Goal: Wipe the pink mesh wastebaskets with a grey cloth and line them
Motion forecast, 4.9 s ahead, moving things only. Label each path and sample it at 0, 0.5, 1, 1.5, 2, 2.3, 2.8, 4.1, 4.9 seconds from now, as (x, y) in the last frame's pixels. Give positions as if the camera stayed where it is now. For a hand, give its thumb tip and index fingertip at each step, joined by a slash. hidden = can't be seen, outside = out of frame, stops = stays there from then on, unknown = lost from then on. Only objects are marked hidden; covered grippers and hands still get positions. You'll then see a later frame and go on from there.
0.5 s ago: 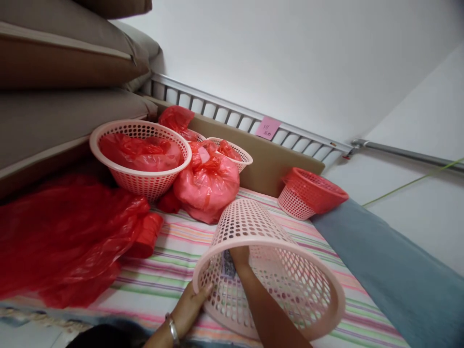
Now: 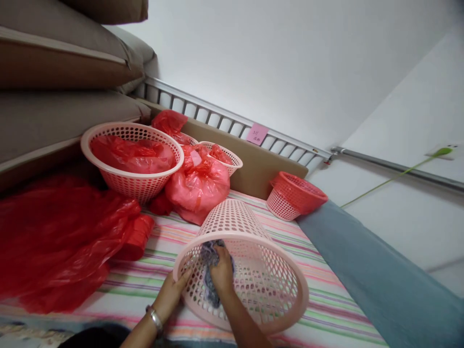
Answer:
grey cloth: (210, 268) (210, 283) (217, 259) (211, 268) (210, 282) (213, 263) (215, 264) (214, 260) (208, 294)
left hand: (193, 267)/(195, 252) (196, 272)/(198, 255) (201, 275)/(201, 256) (198, 268)/(202, 255) (198, 271)/(203, 254) (200, 274)/(201, 251) (197, 267)/(202, 254) (198, 270)/(201, 254) (200, 272)/(203, 257)
right hand: (217, 265)/(212, 246) (218, 277)/(213, 256) (219, 234)/(219, 229) (218, 260)/(214, 243) (217, 284)/(214, 259) (219, 236)/(218, 231) (218, 250)/(217, 235) (218, 233)/(219, 227) (215, 304)/(211, 282)

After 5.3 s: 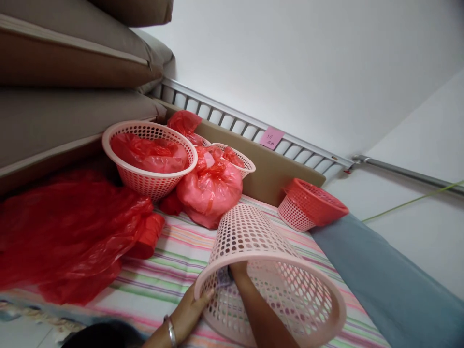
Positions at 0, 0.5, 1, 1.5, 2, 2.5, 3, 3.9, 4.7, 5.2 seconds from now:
grey cloth: (224, 275) (223, 274) (217, 302) (223, 270) (214, 288) (218, 293) (221, 273) (215, 292) (216, 275) (207, 303)
left hand: (215, 287)/(219, 269) (207, 273)/(211, 261) (210, 284)/(212, 265) (212, 292)/(218, 276) (208, 280)/(212, 265) (210, 288)/(215, 269) (210, 286)/(210, 260) (209, 283)/(214, 267) (205, 272)/(209, 259) (205, 274)/(208, 261)
right hand: (231, 243)/(230, 239) (230, 252)/(228, 238) (229, 318)/(221, 287) (230, 241)/(229, 238) (226, 290)/(220, 263) (226, 265)/(225, 250) (226, 258)/(221, 252) (223, 272)/(224, 254) (223, 259)/(222, 242) (219, 321)/(211, 293)

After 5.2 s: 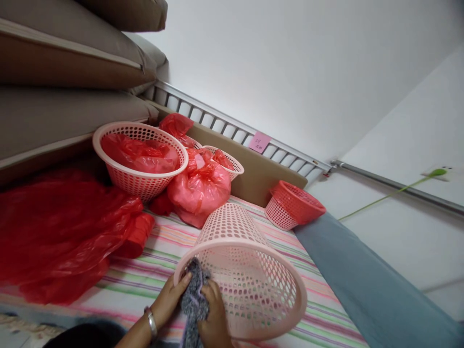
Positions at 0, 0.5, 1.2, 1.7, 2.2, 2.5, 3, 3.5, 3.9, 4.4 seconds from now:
grey cloth: (194, 299) (212, 267) (202, 290) (213, 292) (215, 271) (206, 285) (211, 294) (216, 269) (204, 281) (210, 287)
left hand: (192, 270)/(196, 258) (200, 283)/(205, 268) (194, 274)/(198, 261) (201, 285)/(206, 272) (203, 284)/(205, 267) (201, 282)/(204, 267) (204, 281)/(207, 267) (201, 282)/(200, 258) (197, 274)/(200, 261) (199, 281)/(204, 263)
right hand: (205, 316)/(199, 288) (219, 241)/(218, 235) (213, 291)/(205, 266) (222, 275)/(218, 255) (219, 241)/(218, 235) (216, 279)/(209, 260) (221, 287)/(215, 264) (220, 242)/(221, 236) (213, 284)/(207, 260) (220, 279)/(213, 259)

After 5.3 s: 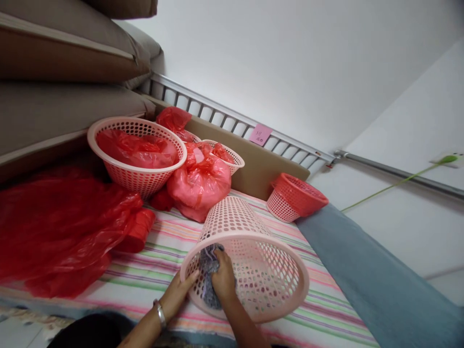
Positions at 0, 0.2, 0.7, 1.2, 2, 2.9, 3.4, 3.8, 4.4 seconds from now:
pink mesh wastebasket: (241, 257) (240, 259) (245, 258) (244, 256) (244, 258) (252, 265) (251, 265) (252, 262) (245, 261)
grey cloth: (210, 272) (205, 287) (214, 267) (212, 266) (211, 277) (226, 268) (216, 290) (222, 263) (210, 278)
left hand: (200, 268)/(204, 254) (199, 267)/(202, 253) (204, 278)/(207, 259) (204, 279)/(208, 261) (204, 276)/(208, 261) (210, 290)/(215, 270) (207, 295)/(215, 264) (209, 294)/(216, 273) (202, 272)/(207, 258)
right hand: (219, 273)/(212, 252) (217, 300)/(207, 274) (220, 239)/(219, 230) (217, 242)/(216, 233) (218, 257)/(216, 242) (228, 241)/(227, 234) (225, 292)/(220, 270) (224, 236)/(224, 231) (215, 290)/(212, 265)

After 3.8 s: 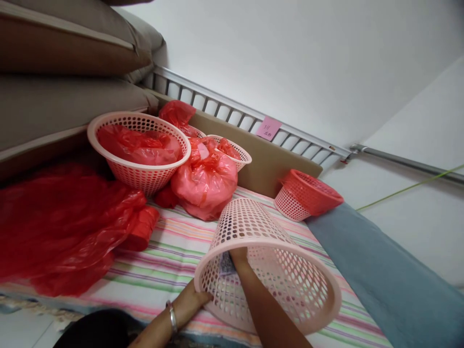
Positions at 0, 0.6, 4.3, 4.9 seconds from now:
pink mesh wastebasket: (260, 265) (252, 264) (247, 261) (252, 258)
grey cloth: (227, 263) (214, 279) (231, 273) (223, 254)
left hand: (214, 297)/(221, 274) (207, 274)/(212, 259) (217, 283)/(210, 262) (208, 266)/(211, 254)
right hand: (230, 235)/(230, 230) (220, 292)/(217, 266) unknown

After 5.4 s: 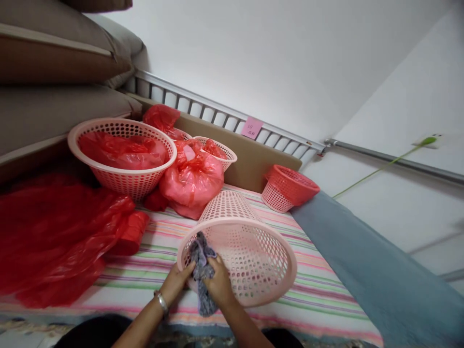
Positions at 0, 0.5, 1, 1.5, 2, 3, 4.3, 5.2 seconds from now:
grey cloth: (203, 268) (204, 269) (217, 260) (206, 278) (216, 262) (208, 272) stops
left hand: (195, 259)/(195, 245) (191, 254)/(194, 243) (205, 270)/(207, 253) (201, 266)/(202, 252) (201, 269)/(204, 253) (198, 260)/(201, 249) (194, 264)/(197, 249) (198, 267)/(198, 249)
right hand: (207, 274)/(200, 258) (212, 278)/(206, 257) (217, 229)/(214, 225) (212, 289)/(204, 268) (216, 235)/(214, 225) (216, 282)/(207, 264) (215, 285)/(203, 267) (211, 287)/(201, 266)

